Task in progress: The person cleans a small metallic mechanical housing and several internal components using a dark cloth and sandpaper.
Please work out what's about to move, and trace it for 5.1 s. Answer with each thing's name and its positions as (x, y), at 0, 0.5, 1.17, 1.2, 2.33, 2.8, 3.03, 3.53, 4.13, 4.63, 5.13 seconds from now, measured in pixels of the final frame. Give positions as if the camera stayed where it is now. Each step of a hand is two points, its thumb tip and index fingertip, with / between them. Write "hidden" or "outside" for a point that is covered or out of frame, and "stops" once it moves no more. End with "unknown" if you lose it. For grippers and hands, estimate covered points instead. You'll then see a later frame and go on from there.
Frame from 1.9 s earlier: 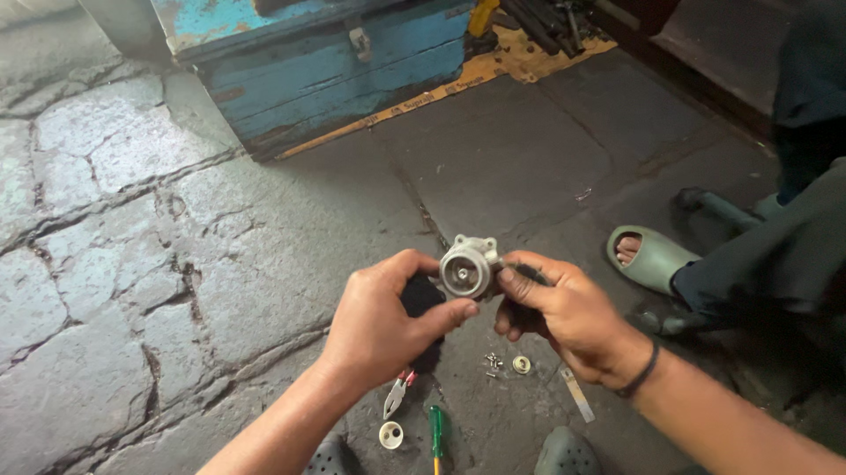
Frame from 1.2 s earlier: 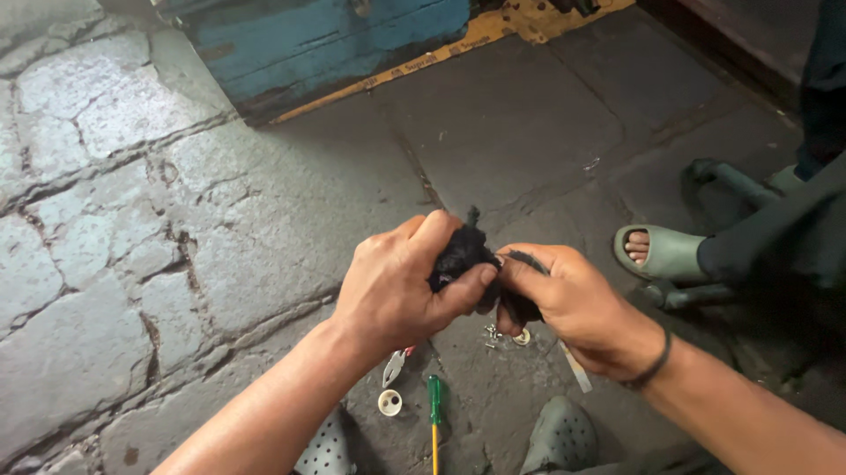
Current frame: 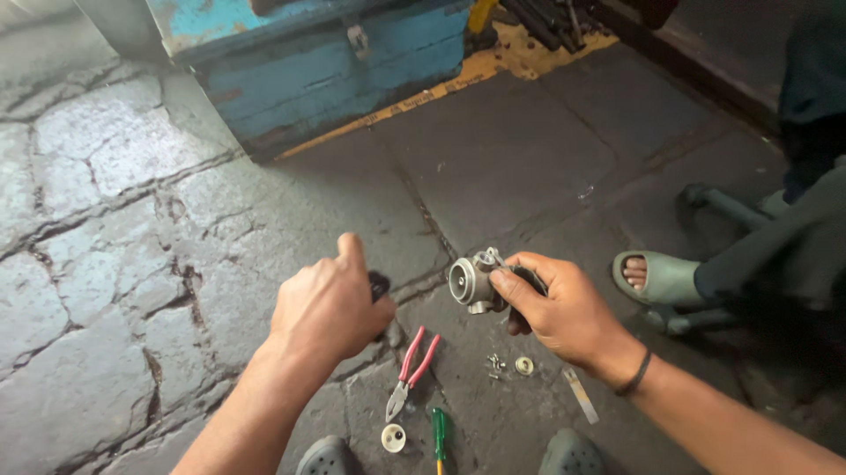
silver metal housing: (475, 281) (468, 281) (458, 280) (455, 284) (408, 235) (478, 199) (474, 216) (465, 251) (454, 295) (402, 276) (388, 280)
dark cloth: (377, 286) (429, 278) (436, 298) (435, 302) (401, 299) (477, 229) (472, 242) (461, 274) (498, 237) (552, 240) (422, 313)
folded grey sandpaper: (530, 280) (522, 276) (499, 307) (494, 313) hidden hidden hidden hidden hidden hidden hidden
left hand: (386, 299)/(351, 268) (429, 238)/(431, 256) (429, 248)/(442, 267) (427, 250)/(444, 268) (393, 229)/(418, 240) (481, 201)/(518, 216) unknown
right hand: (497, 277)/(487, 290) (493, 268)/(480, 294) (469, 303)/(484, 301) (464, 307)/(484, 302) (506, 269)/(480, 248) (476, 306)/(481, 251) (538, 273)/(542, 224) (486, 313)/(493, 249) (477, 232)/(480, 224) (591, 191)/(523, 216) (400, 316)/(419, 270)

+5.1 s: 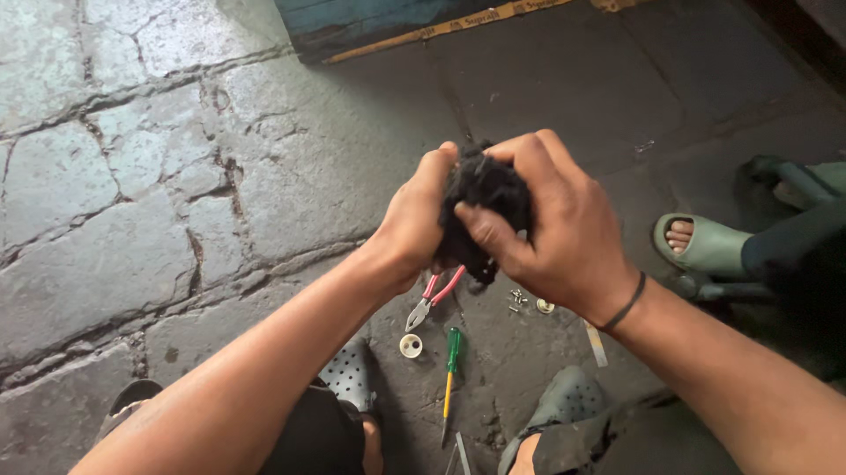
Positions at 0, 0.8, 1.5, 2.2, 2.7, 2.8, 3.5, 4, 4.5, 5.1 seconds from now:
silver metal housing: (444, 181) (421, 184) (446, 201) (403, 165) (424, 166) (419, 167) (463, 162) (491, 182) (488, 186) (499, 202)
dark cloth: (484, 208) (555, 184) (486, 214) (572, 195) (438, 260) (436, 264) (449, 263) (452, 270) (444, 287) (440, 303)
folded grey sandpaper: hidden hidden hidden hidden hidden hidden (559, 169) (551, 176) (546, 177) (531, 163)
left hand: (442, 142)/(482, 197) (394, 133)/(436, 191) (430, 140)/(446, 197) (372, 102)/(437, 153) (395, 149)/(442, 149) (390, 151)/(430, 150) (438, 119)/(475, 160) (479, 137)/(488, 173) (528, 230)/(505, 172) (533, 244)/(499, 189)
right hand: (462, 207)/(489, 164) (562, 211)/(538, 156) (492, 219)/(505, 192) (596, 173)/(551, 189) (472, 250)/(432, 202) (464, 247)/(429, 205) (543, 164)/(530, 147) (545, 163)/(539, 151) (532, 174)/(525, 165) (519, 173)/(513, 185)

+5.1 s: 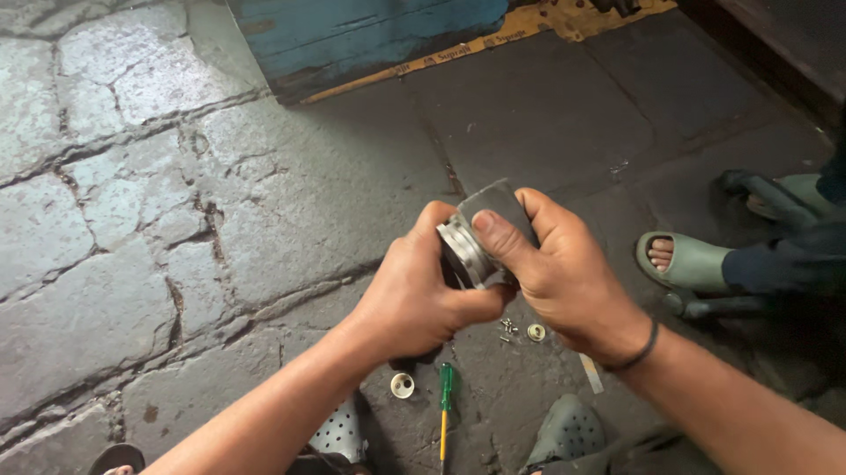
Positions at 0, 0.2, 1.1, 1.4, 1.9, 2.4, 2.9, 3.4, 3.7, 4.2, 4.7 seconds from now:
silver metal housing: (468, 251) (466, 252) (475, 258) (475, 258) (455, 250) (466, 260) (449, 249) (473, 263) (480, 258) (463, 252) (450, 244)
dark cloth: (416, 359) (416, 362) (407, 375) (409, 372) (392, 359) (418, 381) (417, 358) (347, 314) (354, 317) (404, 391) (406, 360)
folded grey sandpaper: (496, 212) (498, 214) (511, 215) (506, 212) (522, 203) (503, 226) (496, 227) (499, 210) (504, 212) (511, 216) (507, 226)
left hand: (504, 293)/(468, 236) (494, 293)/(462, 235) (491, 302)/(458, 244) (490, 305)/(460, 250) (472, 298)/(449, 240) (490, 313)/(465, 251) (484, 299)/(450, 242) stops
right hand: (485, 223)/(481, 233) (483, 220)/(476, 231) (482, 220)/(474, 230) (480, 217)/(469, 234) (516, 217)/(507, 219) (483, 235)/(475, 241) (480, 238)/(477, 233) (478, 221)/(472, 221) (484, 222)/(478, 227) (479, 226)/(476, 237) (476, 227)/(474, 242)

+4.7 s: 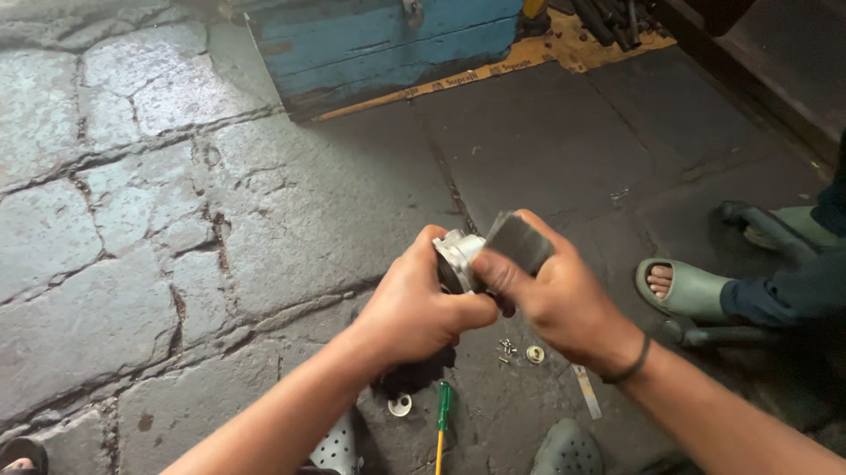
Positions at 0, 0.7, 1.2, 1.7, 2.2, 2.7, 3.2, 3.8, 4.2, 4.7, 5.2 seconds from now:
silver metal housing: (460, 259) (472, 265) (468, 269) (462, 264) (485, 281) (485, 283) (462, 259) (475, 273) (476, 276) (444, 219) (446, 236)
dark cloth: (412, 372) (406, 371) (402, 371) (413, 373) (357, 321) (358, 322) (395, 391) (398, 386) (400, 382) (478, 300) (509, 256)
folded grey sandpaper: (517, 244) (569, 213) (521, 249) (508, 247) (514, 236) (522, 246) (521, 256) (527, 244) (593, 221) (589, 221) (586, 220)
left hand: (495, 314)/(458, 261) (490, 310)/(466, 251) (485, 317)/(466, 259) (494, 314)/(461, 253) (493, 319)/(458, 259) (491, 323)/(459, 259) (491, 313)/(458, 250) (493, 320)/(462, 253) (494, 326)/(469, 253) (500, 245)/(446, 204) (473, 285)/(441, 228)
right hand: (487, 244)/(484, 257) (564, 200)/(549, 237) (497, 258)/(499, 269) (488, 256)/(492, 258) (492, 239)/(482, 251) (490, 245)/(482, 259) (490, 251)/(481, 256) (492, 237)/(490, 252) (568, 216)/(543, 209) (466, 332)/(440, 302) (521, 260)/(526, 227)

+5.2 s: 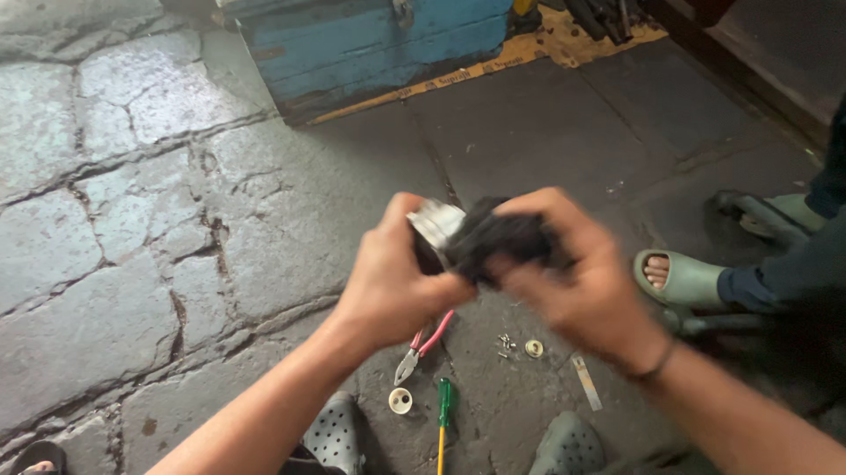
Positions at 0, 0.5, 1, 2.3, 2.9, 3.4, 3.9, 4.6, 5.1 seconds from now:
silver metal housing: (438, 224) (484, 283) (468, 243) (467, 242) (475, 264) (476, 264) (480, 256) (473, 249) (457, 253)
dark cloth: (500, 241) (536, 209) (446, 271) (452, 331) (466, 349) (458, 352) (474, 345) (455, 347) (457, 344)
folded grey sandpaper: (577, 205) (574, 205) hidden (526, 220) (516, 230) (510, 214) (514, 218) (534, 202) (508, 248)
left hand: (465, 272)/(432, 217) (495, 335)/(478, 261) (497, 280)/(473, 230) (437, 199)/(492, 253) (448, 215)/(489, 251) (442, 208)/(479, 243) (452, 206)/(488, 249) (440, 201)/(484, 242) (437, 205)/(474, 244)
right hand: (511, 245)/(515, 212) (517, 209)/(536, 197) (462, 310)/(439, 299) (503, 231)/(503, 210) (488, 230)/(499, 228) (478, 226)/(492, 233) (483, 222)/(499, 226) (526, 201)/(518, 214) (481, 245)/(493, 240)

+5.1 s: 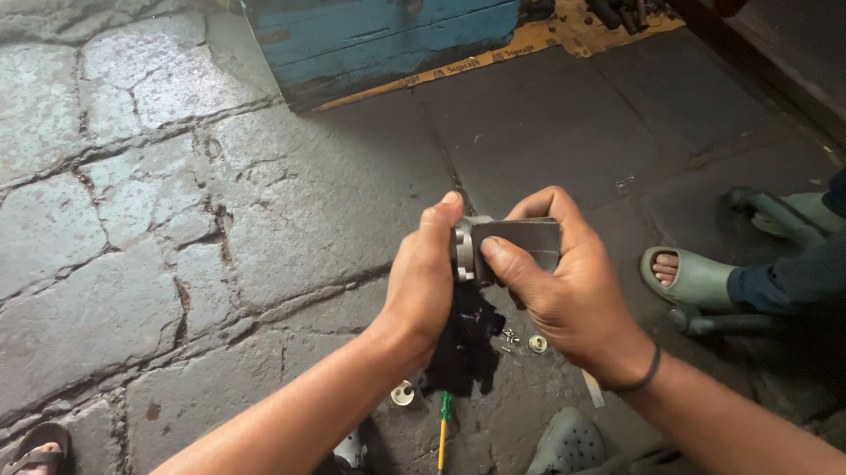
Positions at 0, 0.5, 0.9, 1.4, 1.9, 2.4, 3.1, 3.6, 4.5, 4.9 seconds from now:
silver metal housing: (467, 249) (482, 263) (465, 249) (455, 230) (462, 229) (476, 255) (445, 215) (406, 217) (440, 227) (416, 220)
dark cloth: (465, 340) (473, 349) (465, 339) (463, 322) (462, 317) (456, 340) (458, 309) (525, 273) (482, 301) (436, 281)
folded grey sandpaper: (518, 245) (524, 224) (514, 233) (505, 231) (510, 223) (520, 228) hidden hidden hidden (474, 304)
left hand: (447, 202)/(483, 241) (452, 206)/(489, 248) (448, 199)/(479, 245) (444, 186)/(475, 228) (459, 183)/(478, 233) (468, 204)/(484, 241) (407, 188)/(448, 196) (372, 178)/(426, 201) (403, 181)/(454, 211) (383, 186)/(439, 214)
right hand: (492, 241)/(503, 237) (498, 223)/(511, 226) (486, 231)/(505, 231) (486, 223)/(500, 224) (494, 208)/(512, 209) (497, 215)/(511, 218) (475, 316)/(443, 286) (528, 241)/(524, 228) (482, 315)/(476, 299) (462, 310)/(439, 251)

